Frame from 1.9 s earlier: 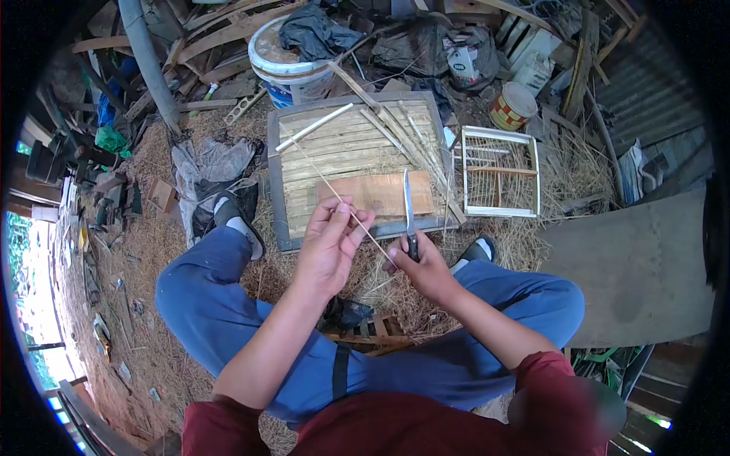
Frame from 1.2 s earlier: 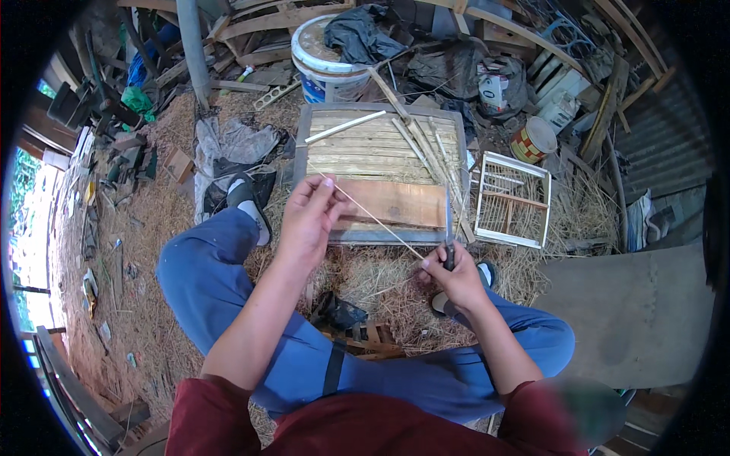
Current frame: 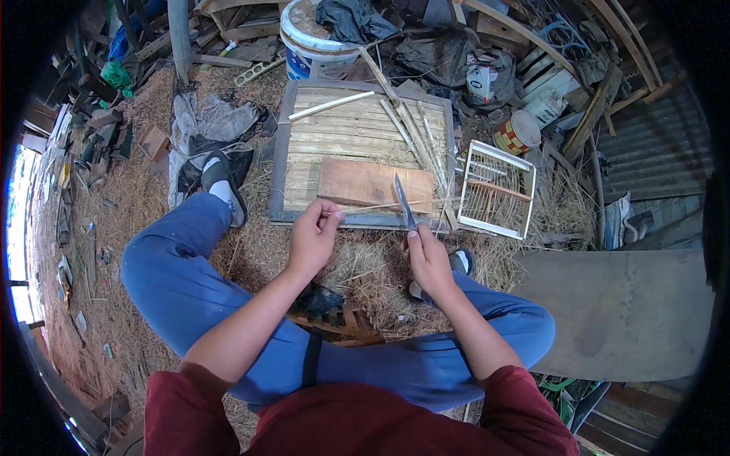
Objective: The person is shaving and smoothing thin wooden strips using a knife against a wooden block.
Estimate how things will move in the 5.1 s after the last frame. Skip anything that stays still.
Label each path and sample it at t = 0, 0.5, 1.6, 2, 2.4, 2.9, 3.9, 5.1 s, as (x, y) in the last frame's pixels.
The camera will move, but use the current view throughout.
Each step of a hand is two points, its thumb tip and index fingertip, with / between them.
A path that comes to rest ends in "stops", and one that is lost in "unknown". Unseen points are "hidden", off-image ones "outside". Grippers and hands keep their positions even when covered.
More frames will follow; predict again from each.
black-handled knife: (407, 212) (392, 213) (392, 211) (374, 223) (402, 200) (387, 214) (394, 218) (423, 200)
thin wooden strip: (390, 205) (380, 187) (386, 186) (390, 184) (392, 185) (394, 187) (371, 201) (365, 207)
left hand: (338, 215)/(337, 213) (344, 213)/(339, 214) (350, 213)/(350, 216) (351, 213)/(353, 214) (349, 215)/(351, 216) (345, 216)/(347, 217) (316, 228)/(315, 230) (307, 233)/(304, 233)
right hand: (412, 232)/(411, 242) (402, 230)/(406, 227) (402, 229)/(410, 227) (396, 233)/(405, 233) (412, 220)/(421, 224) (408, 229)/(419, 237) (406, 236)/(417, 243) (425, 212)/(425, 223)

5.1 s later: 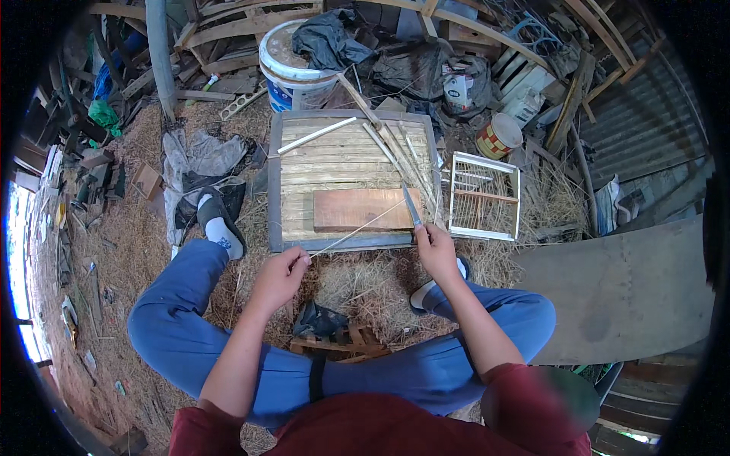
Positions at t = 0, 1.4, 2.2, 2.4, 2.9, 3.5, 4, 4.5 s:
black-handled knife: (414, 215) (386, 230) (381, 234) (394, 226) (405, 217) (402, 220) (411, 218) (374, 239)
thin wooden strip: (359, 229) (359, 228) (360, 228) (363, 227) (366, 224) (371, 221) stops
left hand: (307, 260)/(304, 260) (308, 257)/(307, 260) (310, 255)/(308, 254) (315, 256)/(312, 256) (319, 251)/(316, 252) (327, 243)/(324, 243) stops
right hand: (417, 227)/(418, 237) (394, 248)/(399, 256) (388, 253)/(392, 260) (396, 245)/(399, 253) (410, 229)/(411, 239) (408, 237)/(411, 246) (414, 231)/(415, 243) (384, 255)/(389, 263)

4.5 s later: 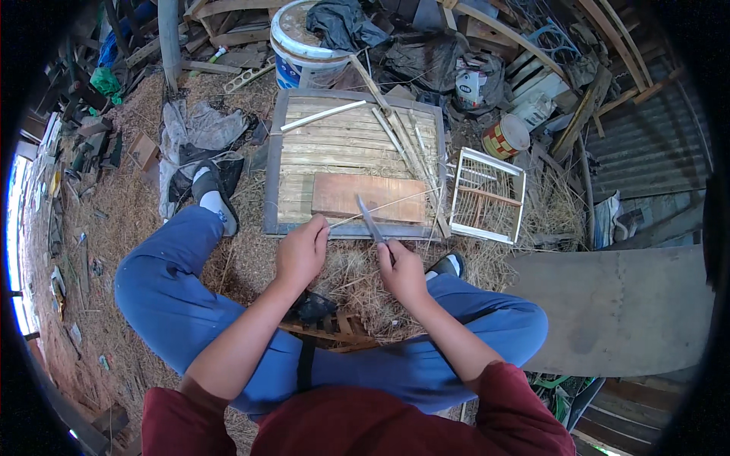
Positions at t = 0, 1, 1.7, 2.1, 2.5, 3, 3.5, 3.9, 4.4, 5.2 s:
black-handled knife: (373, 228) (396, 215) (406, 211) (370, 230) (403, 209) (359, 238) (383, 218) (366, 229) (361, 233) (403, 210)
right hand: (382, 246)/(386, 254) (402, 232)/(403, 242) (406, 229)/(406, 239) (377, 247)/(382, 257) (406, 222)/(405, 235) (368, 252)/(373, 260) (394, 238)/(396, 249) (379, 247)/(383, 255) (372, 252)/(376, 259) (404, 230)/(404, 240)

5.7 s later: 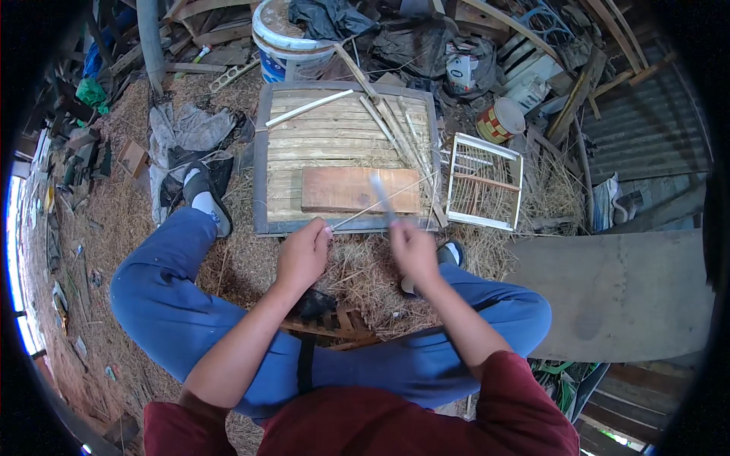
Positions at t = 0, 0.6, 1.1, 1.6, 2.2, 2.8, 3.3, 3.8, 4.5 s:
black-handled knife: (384, 202) (383, 206) (362, 227) (368, 228) (351, 237) (361, 228) (368, 221) (436, 189) (534, 166)
thin wooden strip: (375, 205) (373, 205) (377, 203) (376, 204) (374, 205) (375, 205) (374, 204) (375, 203) (445, 206)
left hand: (328, 229)/(325, 233) (328, 229)/(326, 232) (331, 231)/(329, 235) (329, 232)/(327, 236) (330, 231)/(328, 235) (327, 231)/(327, 237) (329, 230)/(327, 237) (325, 231)/(323, 238) (366, 245)/(366, 254)
right hand: (393, 224)/(396, 233) (392, 228)/(393, 236) (381, 238)/(383, 243) (379, 240)/(383, 249) (376, 243)/(380, 250) (381, 236)/(385, 246) (380, 239)/(385, 249) (427, 211)/(426, 221) (502, 171)/(512, 179)

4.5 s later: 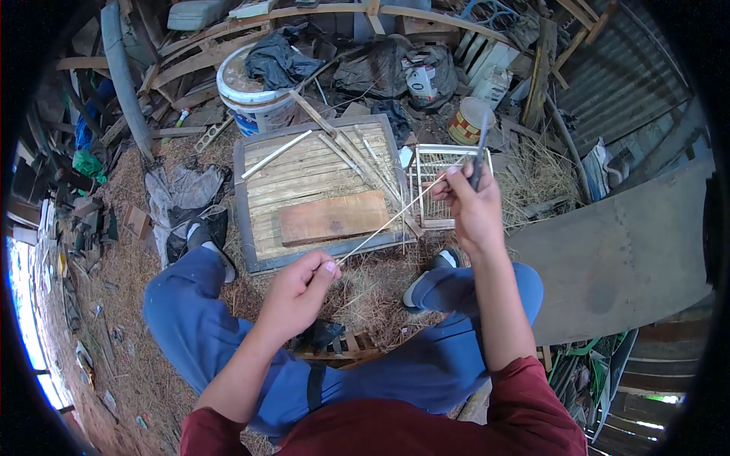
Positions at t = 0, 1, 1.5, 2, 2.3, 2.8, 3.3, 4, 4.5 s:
black-handled knife: (479, 154) (477, 108) (523, 108) (463, 105) (429, 104) (356, 148) (364, 142) stops
thin wooden strip: (397, 215) (380, 149) (445, 111) (380, 152) (290, 173) (219, 167) (218, 166) (215, 161) (210, 167)
left hand: (332, 264)/(336, 273) (299, 214)/(296, 224) (249, 200)/(249, 207) (323, 217)/(328, 209) (294, 189)/(301, 187) (239, 173)/(243, 168) (245, 173)/(248, 166) (240, 169)/(247, 155) (236, 174)/(241, 163)
right hand: (448, 169)/(462, 173) (441, 112)/(458, 123) (484, 101)/(499, 117) (414, 123)/(438, 130) (392, 132)/(414, 138) (332, 198)/(358, 194) (334, 195)/(361, 187) stops

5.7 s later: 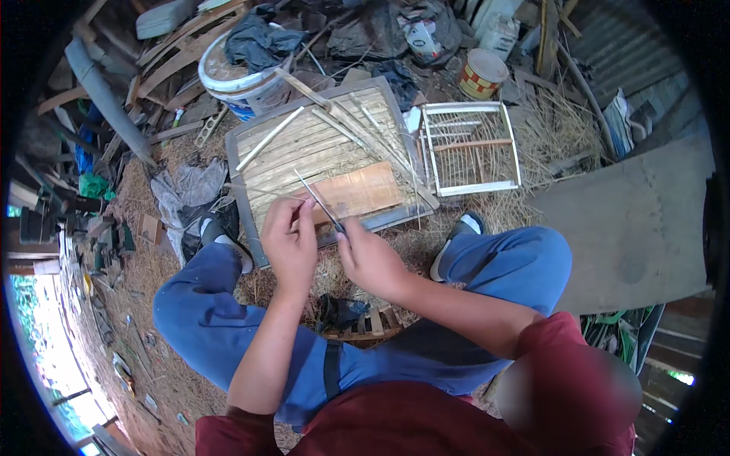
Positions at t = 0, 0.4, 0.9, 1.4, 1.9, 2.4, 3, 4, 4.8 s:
black-handled knife: (324, 207) (324, 209) (330, 217) (340, 215) (341, 214) (339, 213) (335, 215) (337, 215) (328, 222)
right hand: (339, 238)/(346, 230) (343, 238)/(350, 228) (348, 243)/(359, 239) (353, 244)/(363, 241) (350, 240)/(359, 236) (349, 239)/(360, 234) (349, 245)/(357, 238) (346, 240)/(354, 234) (345, 243)/(356, 240)

